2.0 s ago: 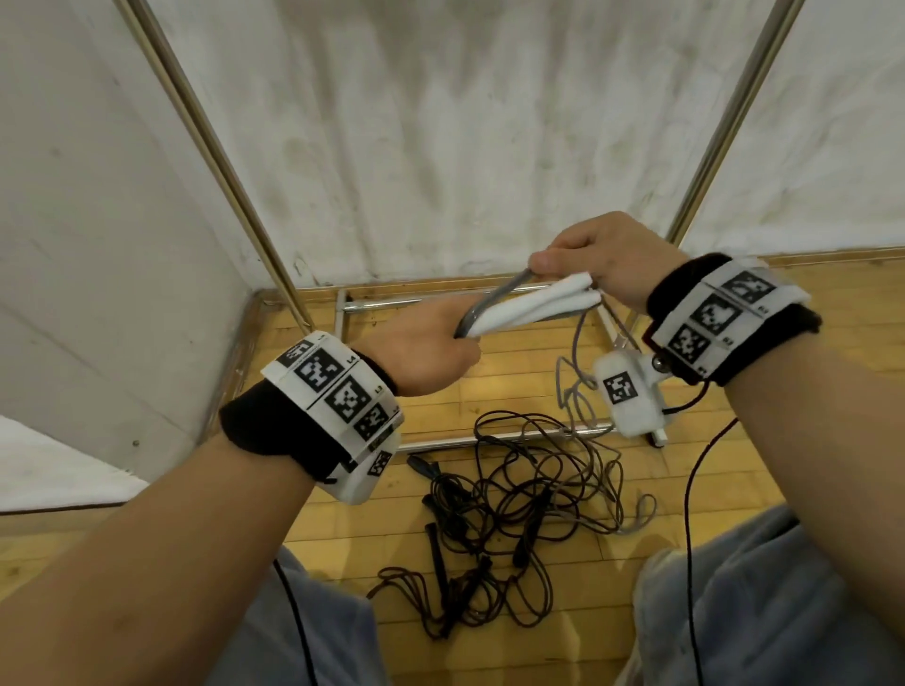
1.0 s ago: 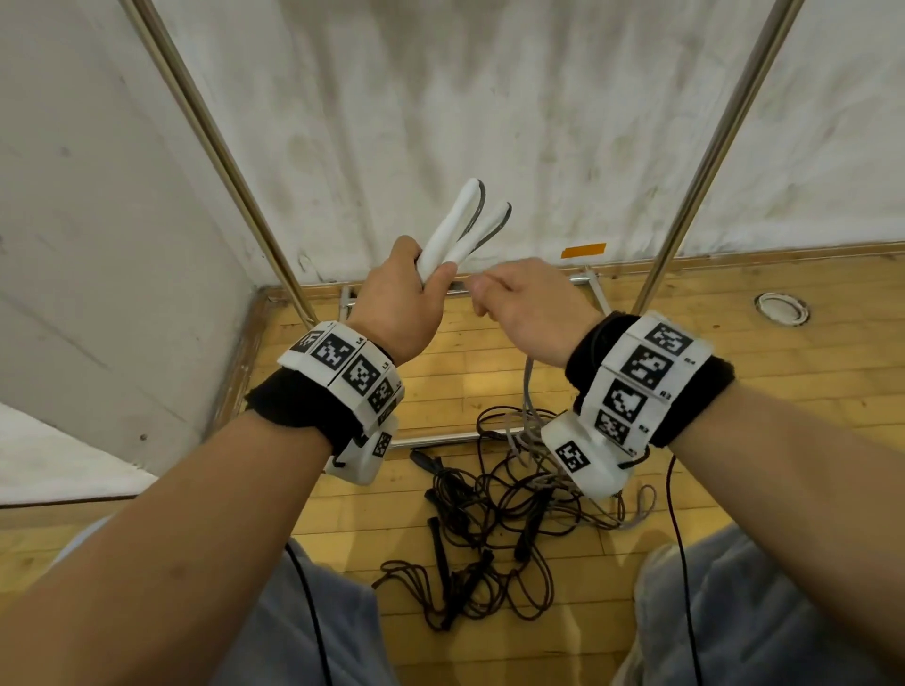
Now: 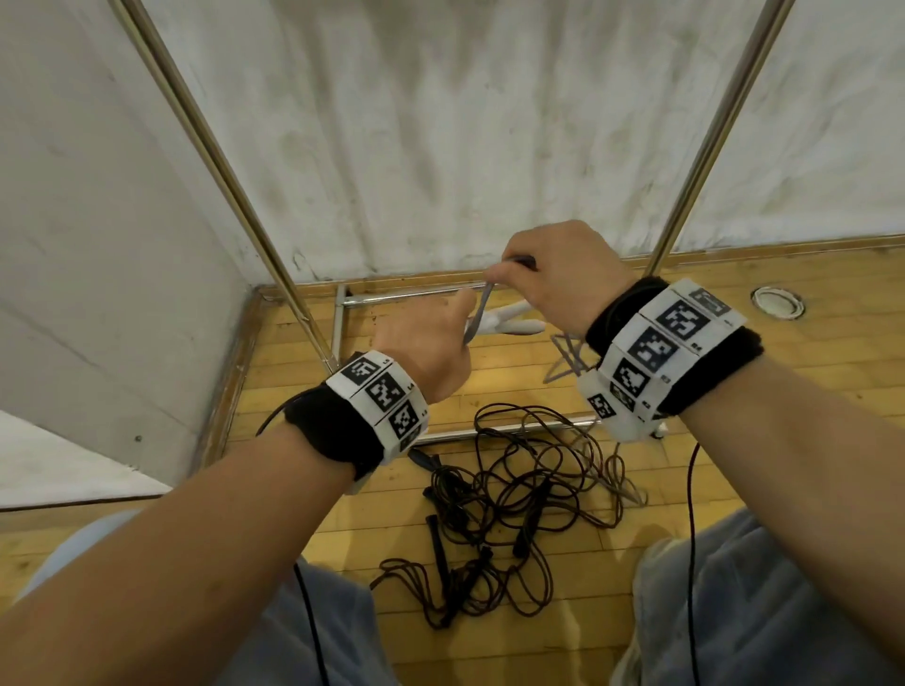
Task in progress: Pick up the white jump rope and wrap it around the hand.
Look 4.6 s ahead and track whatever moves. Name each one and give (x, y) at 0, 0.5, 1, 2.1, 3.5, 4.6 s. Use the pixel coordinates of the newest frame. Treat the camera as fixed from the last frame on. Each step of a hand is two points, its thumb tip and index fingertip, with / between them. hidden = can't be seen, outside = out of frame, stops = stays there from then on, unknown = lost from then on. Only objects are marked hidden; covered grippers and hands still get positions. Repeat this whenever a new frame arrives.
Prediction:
white jump rope with grey cord: (481, 320) (476, 288) (426, 233) (426, 290) (415, 233) (420, 288)
left hand: (458, 334)/(461, 317) (479, 313)/(467, 295) (430, 261)/(430, 238) (421, 299)/(404, 286) (429, 250)/(415, 231) (417, 297)/(407, 283)
right hand: (481, 261)/(506, 280) (520, 255)/(517, 271) (446, 273)/(457, 318) (455, 292)/(479, 331) (438, 307)/(450, 332) (462, 281)/(480, 321)

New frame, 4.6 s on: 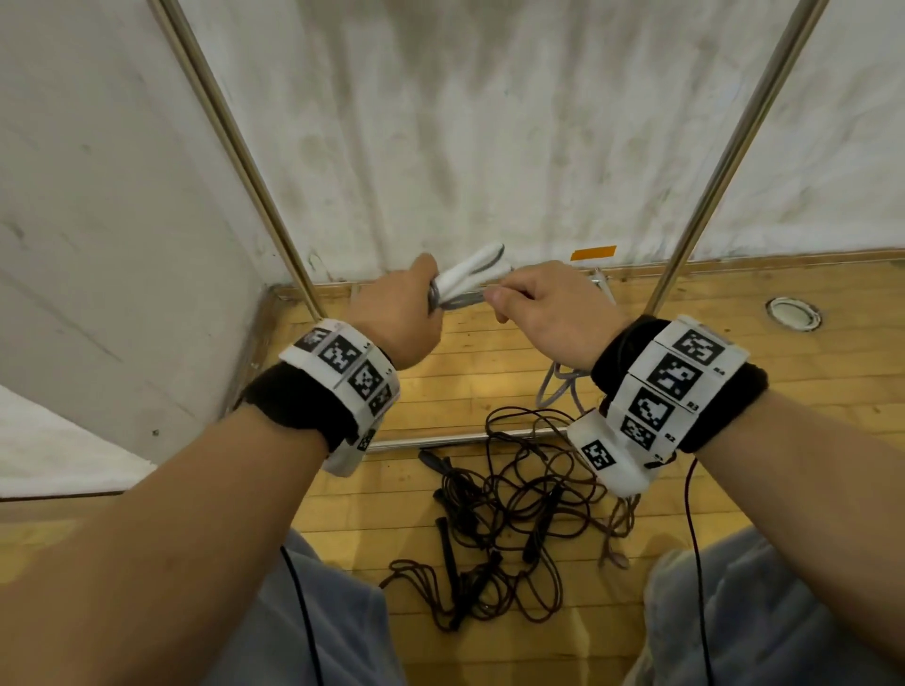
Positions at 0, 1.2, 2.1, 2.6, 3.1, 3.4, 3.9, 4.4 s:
white jump rope with grey cord: (444, 290) (497, 324) (413, 211) (362, 205) (344, 210) (350, 214) (426, 232) (380, 185)
left hand: (439, 299)/(429, 285) (512, 338)/(504, 334) (425, 206)/(422, 213) (370, 194)/(363, 198) (346, 203)/(338, 208) (352, 209)/(344, 217) (437, 227)/(427, 238) (390, 169)/(381, 184)
right hand: (487, 284)/(504, 324) (527, 260)/(576, 291) (494, 330)/(483, 320) (493, 284)/(498, 304) (526, 261)/(524, 258) (590, 256)/(580, 273) (488, 289)/(513, 241) (506, 302)/(486, 310)

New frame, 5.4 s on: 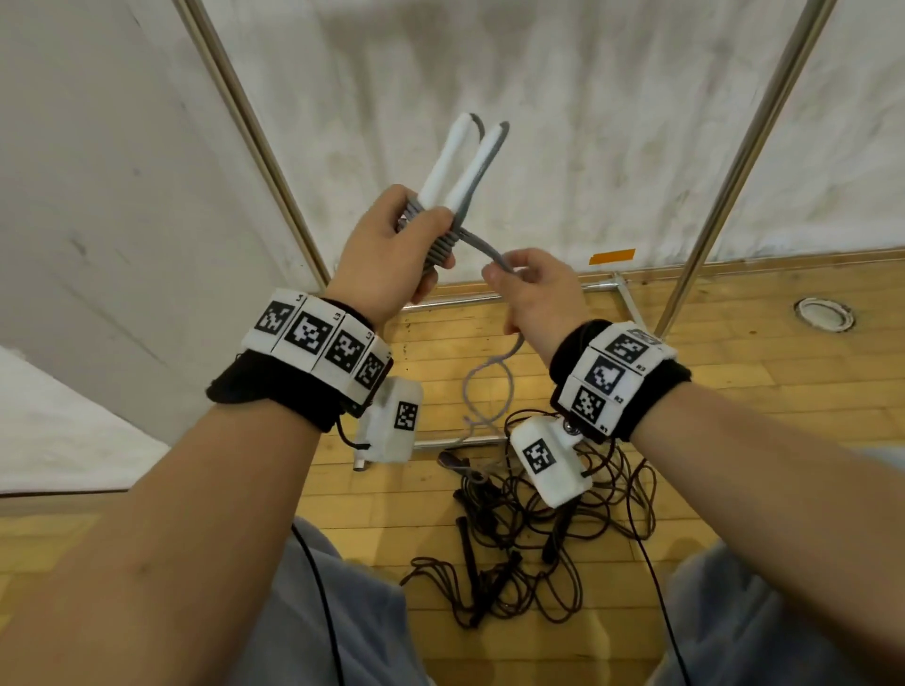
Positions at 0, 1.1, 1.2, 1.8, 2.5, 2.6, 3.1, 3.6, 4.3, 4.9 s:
white jump rope with grey cord: (433, 219) (499, 313) (507, 321) (524, 324) (498, 252) (507, 255) (465, 226) (450, 246) (514, 328) (518, 303)
left hand: (446, 207)/(435, 223) (511, 328)/(496, 300) (524, 327)/(504, 315) (542, 328)/(528, 326) (512, 242)/(506, 226) (523, 244)/(518, 229) (478, 206)/(471, 205) (470, 243)/(446, 230) (534, 336)/(503, 338) (542, 312)/(518, 307)
right hand: (485, 263)/(490, 272) (514, 267)/(532, 297) (516, 267)/(544, 292) (539, 283)/(551, 314) (530, 269)/(534, 273) (522, 275)/(515, 291) (527, 264)/(508, 278) (509, 289)/(523, 319) (531, 256)/(539, 279) (534, 293)/(532, 308)

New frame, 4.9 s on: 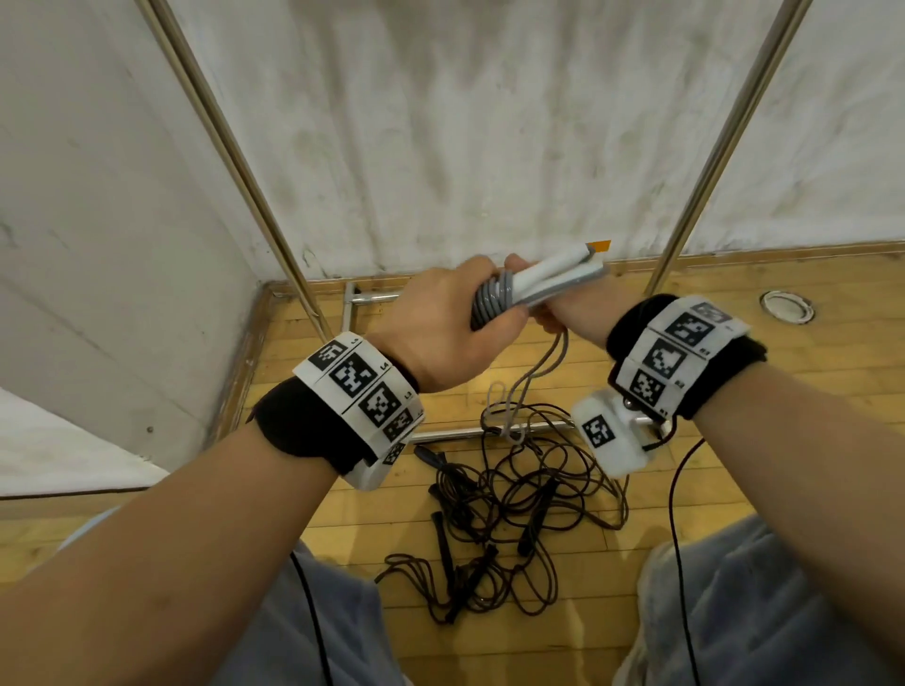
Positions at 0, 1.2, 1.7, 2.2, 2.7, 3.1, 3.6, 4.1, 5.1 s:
white jump rope with grey cord: (496, 296) (426, 219) (414, 248) (496, 323) (501, 296) (436, 231) (420, 228) (450, 296) (508, 325)
left hand: (521, 305)/(497, 300) (455, 215)/(428, 208) (426, 258)/(412, 232) (517, 335)/(491, 328) (520, 313)/(506, 307) (453, 229)/(449, 223) (438, 224)/(427, 206) (455, 305)/(442, 289) (532, 325)/(507, 332)
right hand: (512, 285)/(511, 300) (495, 244)/(485, 259) (487, 276)/(502, 305) (514, 233)/(525, 263) (517, 244)/(532, 289) (470, 284)/(475, 303) (491, 273)/(496, 310) (480, 296)/(494, 316) (509, 246)/(550, 292)

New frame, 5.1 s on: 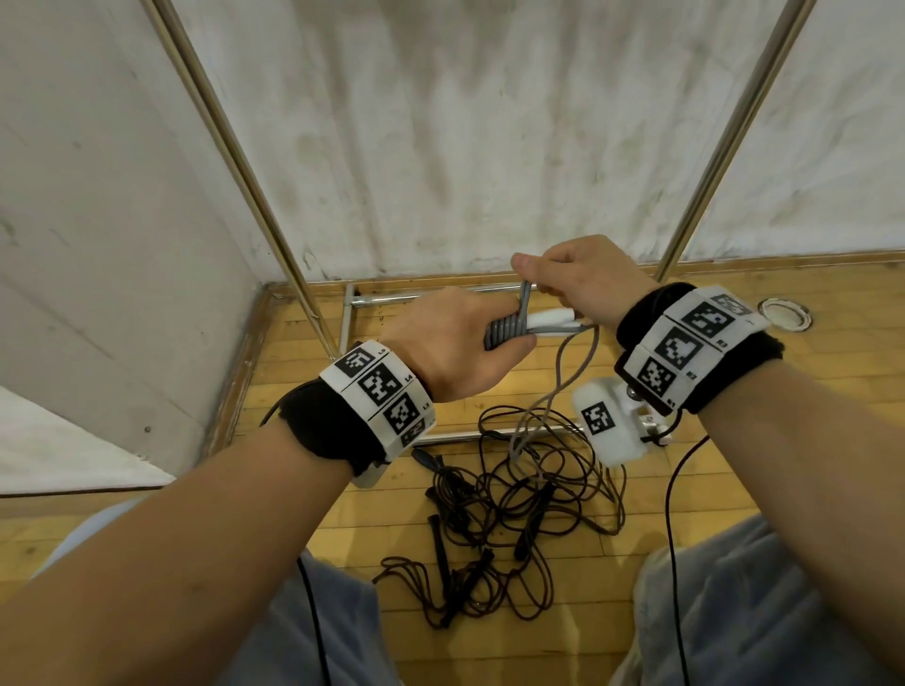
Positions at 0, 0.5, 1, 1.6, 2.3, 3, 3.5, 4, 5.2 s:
white jump rope with grey cord: (506, 330) (446, 245) (445, 255) (480, 315) (491, 274) (451, 257) (449, 288) (490, 340) (453, 291)
left hand: (530, 330)/(505, 337) (475, 235)/(465, 232) (461, 254)/(451, 228) (486, 326)/(483, 303) (524, 281)/(514, 280) (479, 257)/(470, 240) (462, 294)/(444, 276) (517, 353)/(503, 328) (473, 299)/(462, 282)
right hand: (508, 252)/(548, 298) (493, 256)/(482, 296) (475, 281)/(502, 315) (489, 282)/(507, 303) (524, 241)/(519, 252) (497, 257)/(499, 308) (491, 319)/(501, 337) (481, 303)/(506, 324) (489, 284)/(510, 300)

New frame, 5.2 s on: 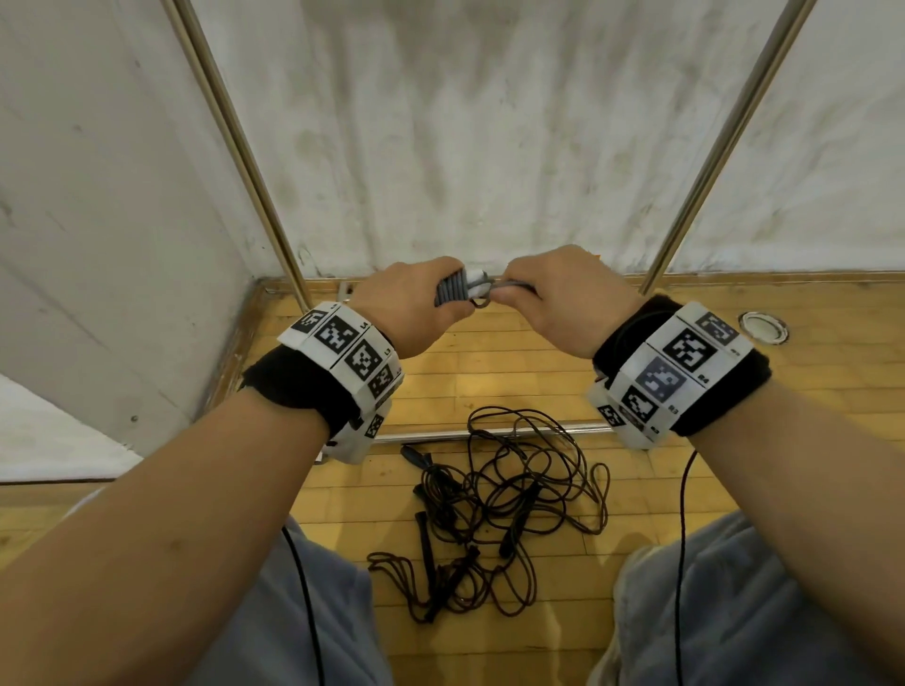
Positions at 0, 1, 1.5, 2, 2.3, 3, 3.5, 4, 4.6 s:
white jump rope with grey cord: (454, 287) (496, 290) (471, 250) (454, 239) (461, 251) (463, 274) (478, 309) (477, 298) (467, 278)
left hand: (472, 296)/(462, 279) (535, 298)/(497, 313) (505, 241)/(493, 263) (488, 221)/(465, 256) (495, 245)/(464, 247) (497, 266)/(488, 262) (504, 281)/(493, 248) (514, 277)/(503, 258) (498, 253)/(480, 241)
right hand: (490, 281)/(509, 297) (497, 238)/(505, 260) (500, 240)/(500, 273) (482, 281)/(481, 312) (492, 277)/(501, 308) (499, 269)/(503, 297) (505, 283)/(516, 307) (510, 272)/(503, 288) (506, 259)/(495, 267)

